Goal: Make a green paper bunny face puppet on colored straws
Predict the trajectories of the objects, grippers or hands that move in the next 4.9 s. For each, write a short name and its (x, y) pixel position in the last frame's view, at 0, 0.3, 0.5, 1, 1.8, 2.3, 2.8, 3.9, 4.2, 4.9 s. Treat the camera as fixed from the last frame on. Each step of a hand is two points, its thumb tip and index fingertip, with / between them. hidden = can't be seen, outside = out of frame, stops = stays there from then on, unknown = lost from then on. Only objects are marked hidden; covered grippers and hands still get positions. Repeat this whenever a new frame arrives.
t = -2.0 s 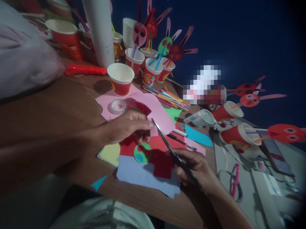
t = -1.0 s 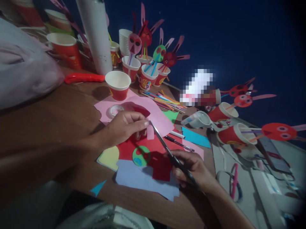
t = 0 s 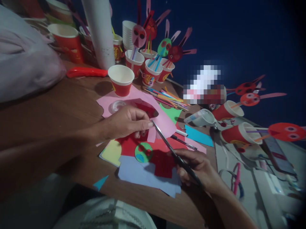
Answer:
black-handled scissors: (177, 157) (177, 157) (176, 159) (179, 164) (177, 164) (177, 164) (178, 158) (180, 158) (171, 159) (178, 150)
pink paper sheet with a curved cutout: (156, 111) (156, 111) (155, 112) (155, 117) (156, 118) (156, 122) (162, 117) stops
small pink paper bunny ear: (152, 134) (152, 135) (149, 139) (145, 146) (145, 148) (143, 149) (144, 151) (155, 147) (162, 150) (172, 140)
left hand: (154, 125)/(147, 132) (152, 128)/(145, 132) (151, 131)/(143, 135) (149, 140)/(142, 140) (148, 143)/(137, 140) (147, 145)/(137, 144) (146, 146)/(141, 146) (159, 140)/(152, 145) (165, 145)/(161, 149) (172, 134)/(170, 140)
right hand: (175, 171)/(167, 156) (175, 171)/(167, 156) (177, 175)/(168, 158) (178, 177)/(167, 157) (176, 180)/(166, 160) (176, 178)/(166, 161) (186, 169)/(173, 152) (191, 169)/(183, 155) (174, 165)/(166, 148) (191, 155)/(183, 145)

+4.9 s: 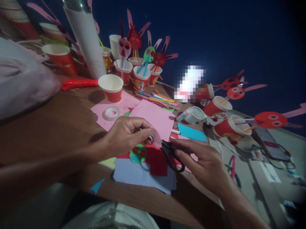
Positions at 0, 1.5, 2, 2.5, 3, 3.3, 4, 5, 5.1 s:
black-handled scissors: (165, 147) (180, 160) (187, 157) stops
pink paper sheet with a curved cutout: (154, 118) (154, 118) (154, 118) (152, 119) (150, 115) (149, 114) (148, 112) (150, 115) (150, 115)
small pink paper bunny ear: (157, 138) (152, 132) (158, 134) (171, 132) (167, 130) (161, 126) (159, 127) (150, 132) (149, 132)
left hand: (157, 132)/(156, 139) (152, 128)/(150, 136) (155, 130)/(154, 135) (157, 150)/(156, 155) (159, 142)/(157, 143) (154, 130)/(149, 140) (150, 128)/(147, 134) (148, 140)/(150, 142) (151, 137)/(151, 142)
right hand: (179, 150)/(171, 142) (179, 143)/(174, 147) (160, 138)/(163, 144) (173, 133)/(174, 140) (167, 126)/(164, 133) (161, 130)/(157, 135) (160, 131)/(156, 135) (154, 134)/(156, 141) (154, 134)/(156, 141)

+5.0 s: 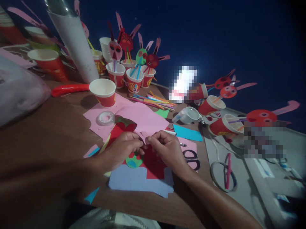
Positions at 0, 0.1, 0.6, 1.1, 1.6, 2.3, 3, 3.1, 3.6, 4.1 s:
left hand: (143, 145)/(145, 147) (146, 141)/(146, 147) (145, 132)/(144, 141) (145, 135)/(138, 149) (145, 140)/(143, 145) (144, 135)/(142, 139) stops

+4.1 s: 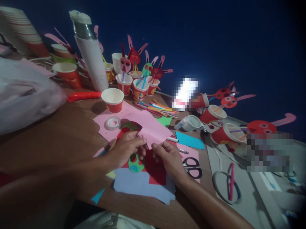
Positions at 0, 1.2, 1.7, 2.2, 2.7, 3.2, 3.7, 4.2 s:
left hand: (148, 140)/(145, 143) (152, 142)/(147, 143) (150, 142)/(146, 146) (150, 143)/(147, 147) (148, 138)/(146, 144) (150, 143)/(148, 148) (149, 143)/(147, 148) (147, 140)/(144, 146)
right hand: (152, 144)/(155, 153) (152, 145)/(155, 153) (152, 145)/(155, 153) (152, 145)/(155, 154) (152, 145)/(155, 154) (153, 145)/(155, 154) (152, 145)/(154, 155) (159, 152)/(161, 160)

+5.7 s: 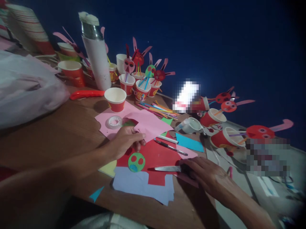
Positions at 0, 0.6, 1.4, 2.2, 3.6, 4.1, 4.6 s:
black-handled scissors: (183, 169) (187, 171) (168, 168) (169, 168) stops
small pink paper bunny ear: (143, 134) (142, 134) (145, 135) (146, 136) (146, 138) stops
left hand: (146, 135)/(142, 139) (145, 134)/(143, 141) (146, 136)/(146, 140) (147, 136)/(148, 141) (148, 138)/(148, 143) (149, 139)/(148, 144) (150, 141)/(148, 145)
right hand: (195, 170)/(182, 162) (201, 197)/(180, 176) (167, 184)/(166, 182) (166, 183)/(162, 174) (166, 183)/(162, 173) (168, 181)/(166, 176) (167, 181)/(164, 173)

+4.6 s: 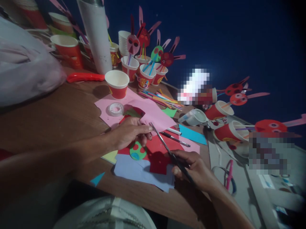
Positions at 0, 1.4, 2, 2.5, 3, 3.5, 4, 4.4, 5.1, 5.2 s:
black-handled scissors: (173, 157) (174, 158) (174, 158) (175, 158) (176, 158) (178, 159) (179, 159) (180, 160) (182, 158) (182, 158)
small pink paper bunny ear: (150, 128) (152, 130) (153, 131) (153, 131) (154, 132) (155, 134) (155, 135) (155, 138) (153, 139) (153, 139)
left hand: (153, 129)/(152, 134) (151, 127)/(149, 130) (151, 127)/(149, 132) (151, 128)/(150, 133) (151, 128)/(149, 133) (151, 129)/(150, 134) (153, 130)/(152, 136) (154, 133)/(151, 139) (153, 135)/(148, 139) (153, 136)/(148, 140)
right hand: (170, 170)/(166, 162) (169, 170)/(169, 165) (171, 173)/(168, 165) (172, 172)/(168, 165) (172, 172)/(168, 164) (174, 171)/(170, 165) (174, 171)/(170, 165) (179, 173)/(173, 164) (180, 170)/(173, 159) (180, 171)/(172, 159)

